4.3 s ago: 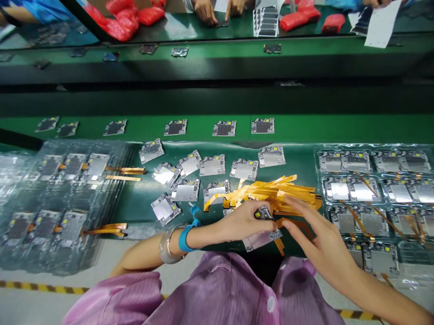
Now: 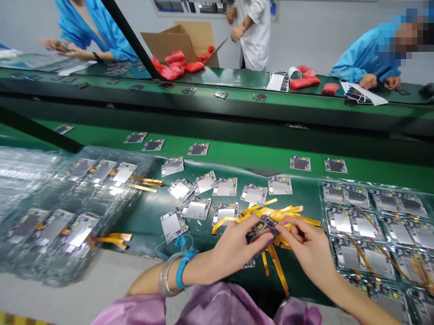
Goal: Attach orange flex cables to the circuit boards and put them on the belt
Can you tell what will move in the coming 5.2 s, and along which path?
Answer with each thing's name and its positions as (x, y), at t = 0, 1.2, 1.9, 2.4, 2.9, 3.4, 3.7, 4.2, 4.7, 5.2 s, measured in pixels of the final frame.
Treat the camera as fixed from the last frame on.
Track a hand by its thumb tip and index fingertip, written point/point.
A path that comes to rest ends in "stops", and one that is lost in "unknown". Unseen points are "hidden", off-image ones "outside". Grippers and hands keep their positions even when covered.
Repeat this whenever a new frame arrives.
circuit board with silver shield: (262, 230) (258, 262) (260, 264) (282, 245) outside outside outside outside outside hidden
orange flex cable: (288, 237) (285, 268) outside (296, 252) outside outside outside outside outside hidden
left hand: (269, 234)/(258, 240) (272, 269)/(274, 263) (276, 274)/(277, 270) (288, 246)/(285, 247) (327, 273)/(331, 259) (338, 257)/(328, 248) (332, 250)/(319, 243) (320, 245)/(309, 235) (311, 236)/(306, 233) (316, 236)/(317, 236)
right hand: (280, 224)/(279, 229) (277, 266)/(282, 278) (277, 274)/(281, 287) (302, 261)/(298, 250) outside outside outside outside outside outside

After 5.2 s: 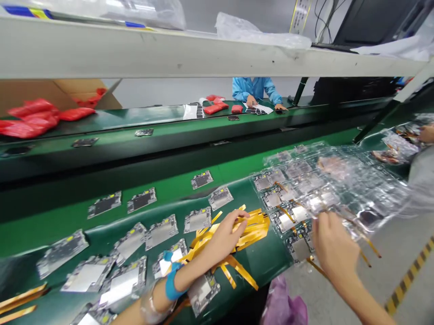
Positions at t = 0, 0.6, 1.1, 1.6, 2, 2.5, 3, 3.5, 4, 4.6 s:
circuit board with silver shield: (201, 180) (201, 180) (201, 180) (201, 180) (201, 180) (221, 167) (228, 163) (181, 159) (187, 234) (190, 255)
clear plastic tray: (336, 190) (311, 201) (309, 203) (302, 198) stops
orange flex cable: hidden hidden hidden hidden hidden hidden hidden (245, 192) (239, 238) (226, 249)
left hand: (245, 221)/(248, 221) (264, 201)/(264, 189) (265, 200)/(263, 189) (212, 186)/(207, 179) (220, 187)/(217, 175) (235, 168)/(230, 162) (240, 165)/(237, 161) (229, 175)/(228, 169) (221, 242)/(222, 229) (220, 254)/(217, 252)
right hand: (319, 222)/(322, 229) (284, 240)/(288, 245) (282, 236)/(283, 236) (281, 228)/(280, 224) (233, 215)/(231, 215) (212, 237)/(213, 232) (205, 231)/(199, 232) (238, 201)/(241, 196) (232, 235)/(231, 238) (227, 241)/(230, 242)

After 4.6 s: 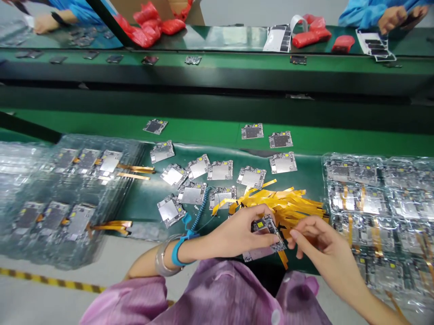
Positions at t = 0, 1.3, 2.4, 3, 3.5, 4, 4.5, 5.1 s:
circuit board with silver shield: (263, 237) (258, 243) (258, 244) (259, 241) (259, 239) (259, 242) (260, 232) (308, 231)
orange flex cable: (288, 238) (366, 314) (363, 314) (362, 316) (362, 314) (360, 308) (369, 319) outside
left hand: (282, 241)/(275, 232) (274, 247)/(275, 245) (270, 249)/(271, 245) (271, 243)/(268, 243) (272, 240)/(265, 240) (274, 246)/(274, 244) (272, 243)/(272, 238) (288, 220)/(285, 207)
right hand: (292, 231)/(292, 230) (277, 247)/(279, 254) (276, 248)/(278, 254) (277, 241)/(280, 250) (277, 240)/(280, 247) (276, 248)/(278, 254) (275, 239)/(273, 241) (306, 229)/(299, 235)

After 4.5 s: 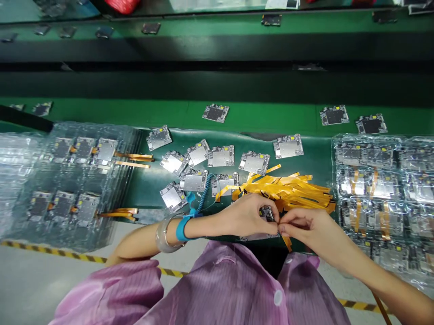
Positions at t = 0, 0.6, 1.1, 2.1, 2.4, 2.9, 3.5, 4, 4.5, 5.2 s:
circuit board with silver shield: (264, 221) (288, 212) (358, 157) outside outside outside outside outside outside (348, 155)
circuit board with silver shield: (216, 113) (216, 113) (216, 113) (216, 113) (216, 113) (216, 113) (216, 113) (216, 113) (216, 113) (326, 110)
clear plastic tray: (388, 199) (388, 199) (388, 199) (388, 199) (389, 210) (395, 216) outside (411, 247) (412, 228) (401, 204)
orange flex cable: (382, 309) outside (354, 184) outside outside outside outside outside outside (350, 183)
left hand: (277, 230)/(278, 226) (295, 209)/(293, 195) (261, 160)/(263, 163) (355, 176)/(357, 164) (357, 179)/(358, 166) (363, 141)/(361, 139) outside/(413, 185) (339, 268)/(336, 260) (357, 211)/(362, 191) (319, 121)/(321, 110)
right hand: (281, 226)/(279, 228) (315, 217)/(307, 223) (380, 155)/(375, 157) outside outside outside outside outside outside (364, 155)/(365, 152)

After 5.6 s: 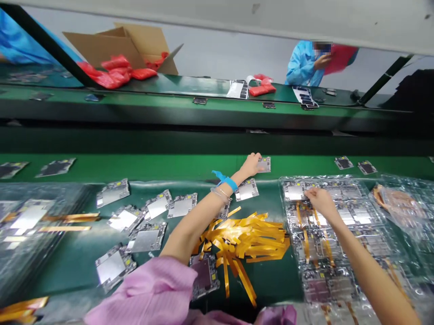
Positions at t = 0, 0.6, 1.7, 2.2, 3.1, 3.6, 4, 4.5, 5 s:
circuit board with silver shield: (262, 164) (192, 220) (186, 258) (193, 256) (189, 270) (195, 270) (203, 267) (236, 262) (319, 257)
orange flex cable: hidden (239, 227) (243, 243) (244, 247) outside outside outside (259, 255) (328, 248)
left hand: (264, 162)/(263, 158) (203, 213)/(197, 212) (225, 258)/(223, 252) (227, 261)/(224, 259) (230, 275)/(227, 274) (232, 276)/(231, 277) (236, 271)/(236, 271) (248, 251)/(248, 260) (231, 236)/(234, 231)
right hand: (304, 192)/(306, 191) (237, 225)/(236, 227) (234, 243)/(239, 246) (237, 243)/(241, 246) (233, 269)/(236, 284) (235, 273)/(237, 291) (240, 269)/(240, 284) (259, 256)/(252, 249) (320, 235)/(318, 241)

